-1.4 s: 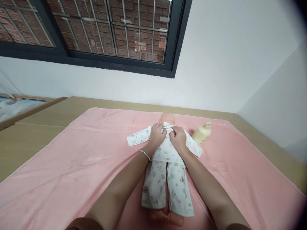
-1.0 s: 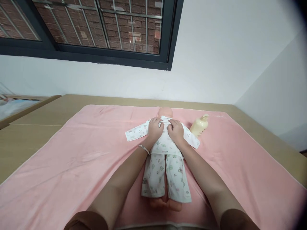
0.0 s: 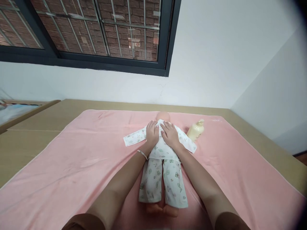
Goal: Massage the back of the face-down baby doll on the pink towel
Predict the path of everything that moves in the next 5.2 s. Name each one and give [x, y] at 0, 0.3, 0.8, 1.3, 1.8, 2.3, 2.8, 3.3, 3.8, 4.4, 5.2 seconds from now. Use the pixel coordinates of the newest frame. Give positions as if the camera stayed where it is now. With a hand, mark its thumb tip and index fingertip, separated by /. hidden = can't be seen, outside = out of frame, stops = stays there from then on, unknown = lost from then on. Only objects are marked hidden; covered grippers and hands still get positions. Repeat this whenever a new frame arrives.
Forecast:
baby doll in white patterned pajamas: [162, 150] [162, 150] [163, 149] [165, 150] [161, 138] stops
left hand: [157, 125]/[159, 122] [157, 125]/[159, 122] [157, 125]/[159, 123] [161, 128]/[163, 123] [192, 120]/[196, 120] [186, 120]/[192, 120] [168, 125]/[173, 123] [161, 126]/[164, 126] [158, 124]/[169, 123] [149, 118]/[160, 115] [157, 126]/[162, 113]
right hand: [163, 131]/[161, 123] [163, 131]/[161, 124] [163, 130]/[163, 122] [186, 128]/[185, 116] [202, 124]/[198, 117] unknown

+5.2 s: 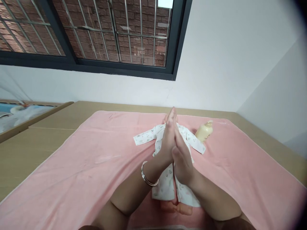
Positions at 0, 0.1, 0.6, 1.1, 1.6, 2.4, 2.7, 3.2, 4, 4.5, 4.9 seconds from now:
baby doll in white patterned pajamas: [161, 141] [161, 141] [161, 141] [172, 150] stops
left hand: [175, 120]/[177, 110] [180, 123]/[181, 112] [173, 118]/[181, 123] [165, 121]/[169, 122] [163, 123]/[167, 123] [163, 123]/[168, 124] [165, 123]/[169, 124] [169, 128]/[169, 124] [169, 128]/[170, 125] [170, 129]/[169, 124] [169, 129]/[169, 128]
right hand: [175, 148]/[172, 120] [181, 144]/[175, 118] [183, 123]/[172, 117] [169, 132]/[164, 128] [170, 131]/[167, 126] [171, 132]/[169, 128] [172, 129]/[170, 125] [173, 130]/[174, 123] [174, 130]/[173, 125] [174, 130]/[173, 124] [175, 130]/[174, 126]

